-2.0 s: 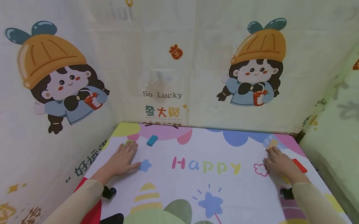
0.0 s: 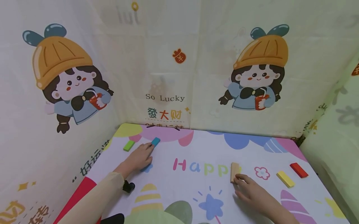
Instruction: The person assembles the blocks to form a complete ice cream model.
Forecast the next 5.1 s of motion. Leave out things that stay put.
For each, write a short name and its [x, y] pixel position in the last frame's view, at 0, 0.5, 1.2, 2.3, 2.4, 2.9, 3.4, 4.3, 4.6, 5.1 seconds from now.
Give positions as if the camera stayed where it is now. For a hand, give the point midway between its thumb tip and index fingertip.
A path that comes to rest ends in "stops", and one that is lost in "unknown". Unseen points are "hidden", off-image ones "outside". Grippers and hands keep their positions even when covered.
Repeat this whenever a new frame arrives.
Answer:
plain wooden block: [234, 172] [227, 179] [215, 188] [211, 191] [211, 192] [210, 194] [209, 194] [210, 197] stops
blue block: [155, 142] [157, 144] [162, 147] [169, 151] [169, 151] [171, 151] [181, 154] [195, 162] [199, 166] [204, 170]
left hand: [152, 153] [152, 155] [158, 158] [165, 157] [165, 157] [167, 158] [177, 160] [190, 167] [194, 171] [198, 175]
right hand: [235, 189] [227, 197] [213, 208] [214, 191] [213, 192] [212, 195] [212, 194] [212, 197] stops

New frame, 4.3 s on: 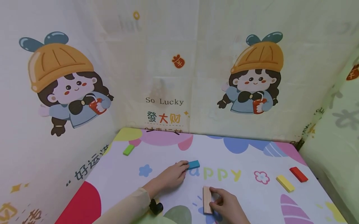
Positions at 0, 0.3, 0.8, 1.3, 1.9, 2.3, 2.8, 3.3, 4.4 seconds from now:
blue block: [193, 165] [197, 168] [202, 172] [204, 176] [204, 176] [204, 177] [205, 180] [206, 183] [206, 184]
left hand: [188, 170] [192, 173] [196, 178] [197, 179] [195, 175] [195, 176] [194, 179] [197, 185] [208, 210]
right hand: [209, 199] [209, 201] [209, 200] [209, 198] [216, 178] [216, 179] [217, 182] [218, 186] [231, 189]

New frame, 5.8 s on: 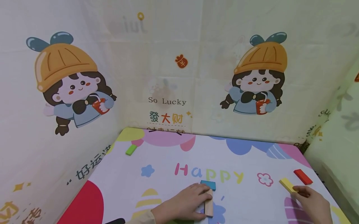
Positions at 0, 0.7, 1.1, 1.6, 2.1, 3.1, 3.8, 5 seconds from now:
yellow block: [288, 186] [277, 180] [267, 177] [253, 173] [241, 169] [222, 166] [211, 165] [209, 165]
left hand: [211, 210] [211, 210] [210, 210] [210, 210] [210, 210] [211, 210] [211, 210] [201, 166]
right hand: [296, 196] [285, 190] [275, 185] [260, 179] [247, 175] [228, 171] [217, 169] [221, 166]

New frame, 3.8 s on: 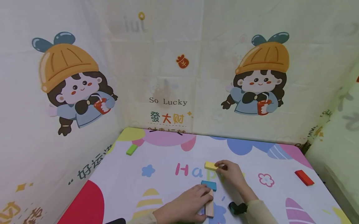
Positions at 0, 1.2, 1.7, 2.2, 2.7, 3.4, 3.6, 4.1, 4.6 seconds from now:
yellow block: [211, 166] [210, 166] [209, 166] [209, 170] [209, 174] [210, 177] stops
left hand: [212, 211] [202, 167] [202, 166] [200, 169] [200, 172] [199, 175] [200, 176] [200, 178] [205, 184]
right hand: [218, 170] [222, 167] [222, 168] [220, 172] [222, 176] [223, 178] [223, 179] stops

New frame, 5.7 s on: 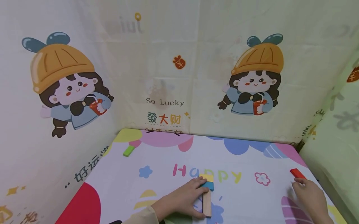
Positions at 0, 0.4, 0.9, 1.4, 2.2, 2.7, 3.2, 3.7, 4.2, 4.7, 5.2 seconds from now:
red block: [298, 175] [299, 176] [298, 176] [293, 175] [274, 168] [260, 164] [246, 161] [234, 159] [224, 159] [216, 160] [211, 162]
right hand: [298, 183] [309, 184] [308, 185] [302, 183] [282, 176] [266, 170] [252, 167] [240, 165] [229, 164] [222, 164] [218, 165]

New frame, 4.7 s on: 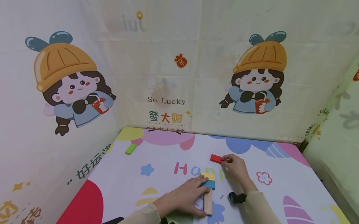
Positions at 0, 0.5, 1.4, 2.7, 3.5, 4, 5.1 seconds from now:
red block: [217, 159] [212, 161] [211, 161] [209, 163] [208, 168] stops
right hand: [223, 163] [219, 164] [222, 161] [223, 161] [222, 167] [221, 169] [206, 190]

